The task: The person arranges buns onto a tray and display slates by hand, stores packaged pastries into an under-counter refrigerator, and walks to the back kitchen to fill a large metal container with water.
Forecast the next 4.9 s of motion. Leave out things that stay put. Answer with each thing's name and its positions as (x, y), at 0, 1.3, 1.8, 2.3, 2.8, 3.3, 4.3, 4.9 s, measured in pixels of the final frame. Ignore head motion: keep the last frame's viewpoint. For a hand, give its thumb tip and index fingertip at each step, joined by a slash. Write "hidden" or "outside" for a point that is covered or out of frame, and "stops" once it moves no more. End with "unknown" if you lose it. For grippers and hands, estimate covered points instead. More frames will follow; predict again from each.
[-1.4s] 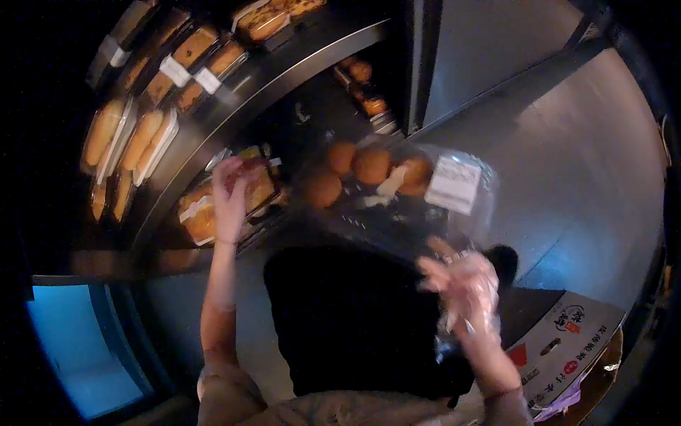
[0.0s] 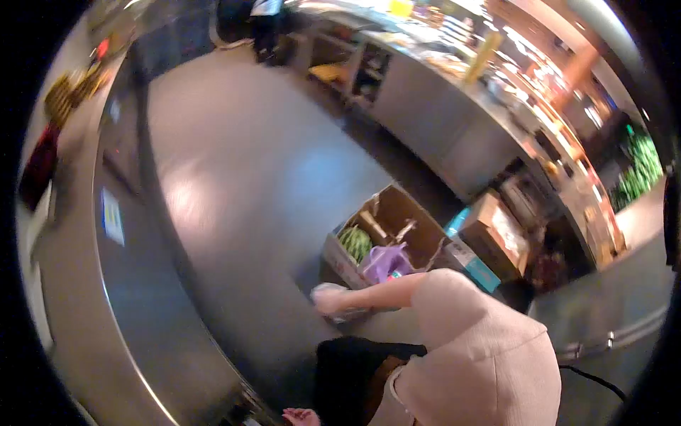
clear box of yellow pastries with orange label: hidden (454, 65) (454, 65) (454, 65) (453, 75) (452, 56) (385, 41) (286, 47)
large clear clamshell box of golden pastries: hidden (440, 69) (440, 69) (440, 69) (440, 69) (435, 67) (395, 70) (317, 93)
left hand: (280, 413)/(283, 408) (296, 95)/(292, 98) (364, 54)/(361, 55) (391, 47)/(385, 50) (410, 44)/(406, 41) (427, 61)/(424, 62) (386, 58)/(396, 69) (327, 80)/(329, 94)
right hand: (323, 309)/(328, 307) (384, 131)/(384, 132) (415, 75)/(414, 78) (457, 65)/(456, 70) (453, 74)/(452, 79) (457, 59)/(455, 62) (361, 41)/(358, 47) (266, 54)/(265, 62)

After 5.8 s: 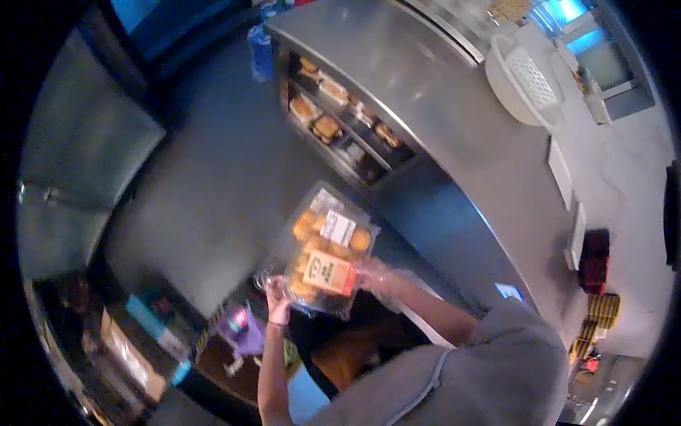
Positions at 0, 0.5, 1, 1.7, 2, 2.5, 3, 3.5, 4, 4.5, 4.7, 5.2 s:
clear box of yellow pastries with orange label: (331, 256) (321, 253) (318, 237) (293, 241) (293, 241) (293, 241) (293, 241) (293, 241) (293, 241) hidden hidden hidden
large clear clamshell box of golden pastries: (297, 271) (295, 258) (311, 252) (284, 247) (284, 247) (284, 247) hidden hidden hidden hidden hidden hidden
stainless steel sliding cabinet door: (431, 218) (431, 218) (431, 218) (431, 218) (431, 218) (431, 218) (442, 335) (431, 351) (402, 331) (284, 207) (258, 195) hidden
left hand: (293, 298)/(278, 275) (288, 270)/(282, 255) (307, 243)/(305, 237) (237, 174)/(254, 178) (237, 179)/(254, 182) (246, 200)/(266, 205) (282, 266)/(294, 269) (314, 296)/(333, 310) (282, 263)/(298, 272) (162, 192)/(181, 177) (144, 185)/(162, 166) (76, 275)/(81, 275)
right hand: (356, 267)/(346, 263) (332, 264)/(328, 259) (342, 243)/(343, 239) (309, 283)/(314, 283) (320, 311)/(327, 309) (320, 318)/(327, 312) (320, 316)/(325, 310) (316, 309)/(332, 305) (273, 277)/(286, 276) (182, 204)/(184, 204) (178, 192)/(180, 194) (104, 259)/(108, 256)

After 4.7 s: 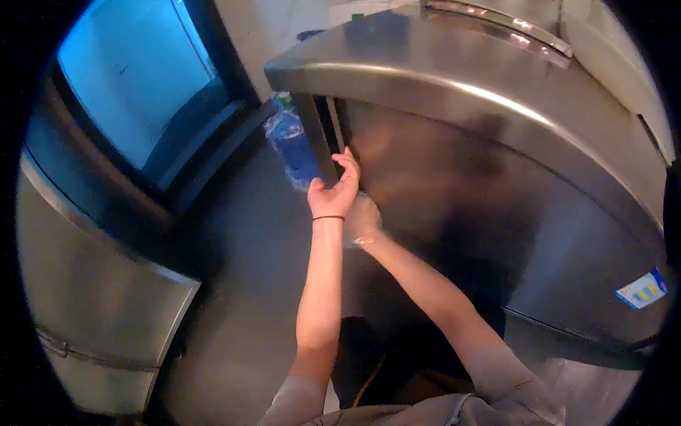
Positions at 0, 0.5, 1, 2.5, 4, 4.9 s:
left hand: (315, 176)/(344, 147) (167, 330)/(185, 327) unknown
right hand: (344, 203)/(345, 206) (240, 299)/(248, 293) (164, 369)/(179, 375) unknown

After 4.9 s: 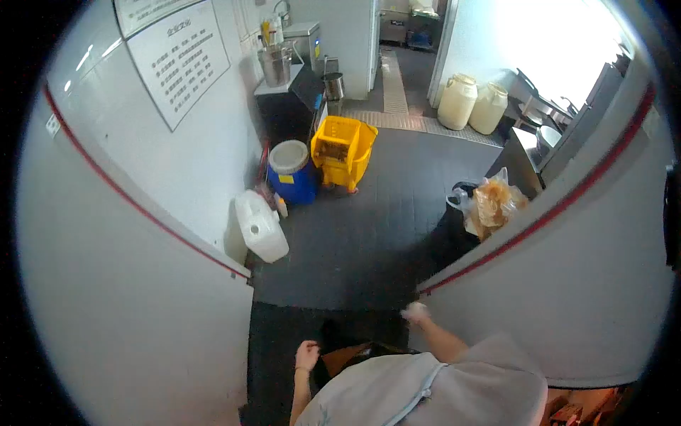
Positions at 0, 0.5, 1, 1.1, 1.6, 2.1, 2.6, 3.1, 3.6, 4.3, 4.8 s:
left hand: (316, 344)/(316, 341) (335, 251)/(332, 254) (358, 182)/(357, 186) (365, 167)/(363, 173) (370, 111)/(372, 113) (382, 109)/(384, 110) (388, 91)/(388, 93) (382, 81)/(384, 82) (340, 79)/(340, 82) stops
right hand: (402, 312)/(408, 315) (421, 308)/(426, 312) (438, 172)/(440, 175) (443, 162)/(445, 165) (449, 120)/(449, 122) (361, 53)/(363, 56) (328, 61)/(325, 62) (326, 53)/(325, 55) (339, 73)/(337, 75) stops

